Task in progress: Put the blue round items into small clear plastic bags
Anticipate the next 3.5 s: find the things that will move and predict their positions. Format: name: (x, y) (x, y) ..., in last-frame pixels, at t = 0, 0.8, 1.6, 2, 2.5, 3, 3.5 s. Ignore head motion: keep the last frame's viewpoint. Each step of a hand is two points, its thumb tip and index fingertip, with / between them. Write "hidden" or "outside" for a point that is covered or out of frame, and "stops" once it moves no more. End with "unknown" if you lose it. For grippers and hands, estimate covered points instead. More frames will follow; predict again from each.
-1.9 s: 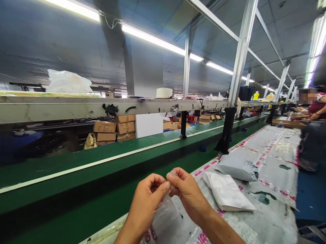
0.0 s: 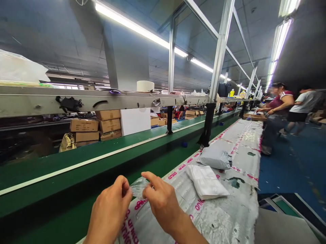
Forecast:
small clear plastic bag: (139, 190) (144, 188) (140, 184) (142, 184) (143, 180) stops
left hand: (124, 190)/(125, 196) (132, 194)/(138, 197) (132, 191)/(136, 186) (134, 185)/(131, 188) (134, 185)/(132, 189) (130, 183)/(128, 189) (140, 180)/(133, 185)
right hand: (152, 188)/(147, 196) (148, 186)/(147, 187) (153, 191)/(143, 180) (153, 186)/(152, 178) (151, 179)/(152, 183) (154, 177)/(154, 181) (152, 177)/(151, 181)

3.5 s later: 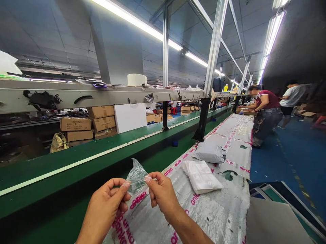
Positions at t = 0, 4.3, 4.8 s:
right hand: (146, 176)/(145, 180) (143, 186)/(139, 186) (144, 188)/(139, 179)

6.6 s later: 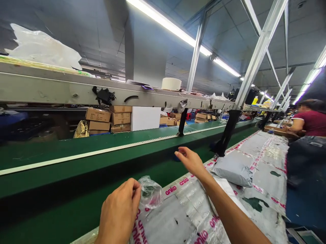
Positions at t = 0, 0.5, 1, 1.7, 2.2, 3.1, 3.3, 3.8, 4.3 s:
blue round item with black top: (177, 158) (178, 157) (181, 155) (186, 174) (186, 181) (180, 183) (178, 184) (173, 194) (160, 200)
left hand: (137, 187)/(139, 194) (137, 187)/(137, 195) (140, 189)/(141, 196) (141, 189)/(141, 197) (140, 189)/(142, 196) (137, 191)/(141, 198) (137, 191)/(140, 197) (138, 193)/(141, 198) (144, 195)/(148, 199)
right hand: (177, 154)/(178, 151) (175, 156)/(178, 154) (190, 155)/(183, 156) (198, 177)/(187, 172) (195, 189)/(186, 173) (191, 194)/(183, 174) (189, 193)/(180, 175) (186, 207)/(172, 183) (169, 215)/(164, 189)

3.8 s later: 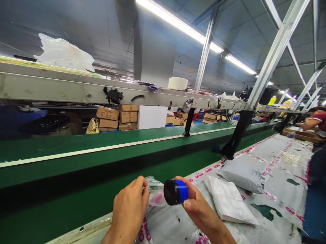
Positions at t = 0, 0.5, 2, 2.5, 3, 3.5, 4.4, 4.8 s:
small clear plastic bag: (155, 193) (155, 191) (161, 198) (161, 210) (164, 210) (166, 211) (166, 204) (170, 211)
blue round item with black top: (176, 192) (164, 197) (161, 196) (160, 212) (164, 212) (164, 213) (166, 208) (168, 211)
left hand: (142, 188)/(145, 192) (147, 190)/(151, 194) (171, 199)/(165, 187) (163, 188)/(166, 197) (164, 190)/(165, 193) (166, 190)/(168, 190) (177, 218)/(174, 200) (181, 211)/(178, 202)
right hand: (187, 205)/(176, 180) (171, 211)/(167, 186) (169, 201)/(166, 190) (168, 199)/(167, 202) (173, 202)/(171, 201) (168, 217)/(168, 205) (172, 197)/(170, 198) (171, 196)/(170, 196)

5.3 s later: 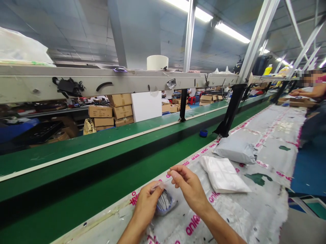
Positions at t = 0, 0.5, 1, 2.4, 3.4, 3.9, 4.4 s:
small clear plastic bag: (165, 201) (161, 200) (162, 196) (164, 194) hidden hidden (145, 223)
blue round item with black top: (164, 203) (161, 202) (162, 198) (163, 195) hidden hidden (144, 224)
left hand: (164, 183)/(167, 188) (161, 183)/(163, 183) (167, 191)/(166, 183) unknown
right hand: (172, 172)/(169, 171) (166, 186)/(165, 189) (167, 183)/(164, 185) (165, 186)/(163, 183) unknown

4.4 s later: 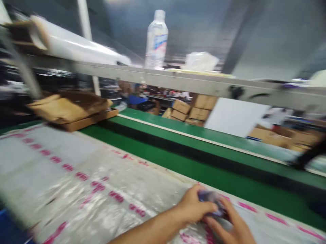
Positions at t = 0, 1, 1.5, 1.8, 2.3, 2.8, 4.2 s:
small clear plastic bag: (212, 203) (216, 203) (220, 202) (218, 203) (212, 202) (224, 210) (216, 209)
left hand: (220, 211)/(212, 196) (218, 193)/(220, 201) (218, 202)/(217, 195) (218, 192)/(220, 195) (218, 212)/(208, 186) (225, 211)/(226, 204) (220, 211)/(210, 200)
right hand: (212, 218)/(215, 200) (224, 199)/(220, 205) (231, 203)/(227, 197) (222, 206)/(220, 195) (223, 205)/(221, 206) (224, 209)/(222, 200) (226, 199)/(223, 199)

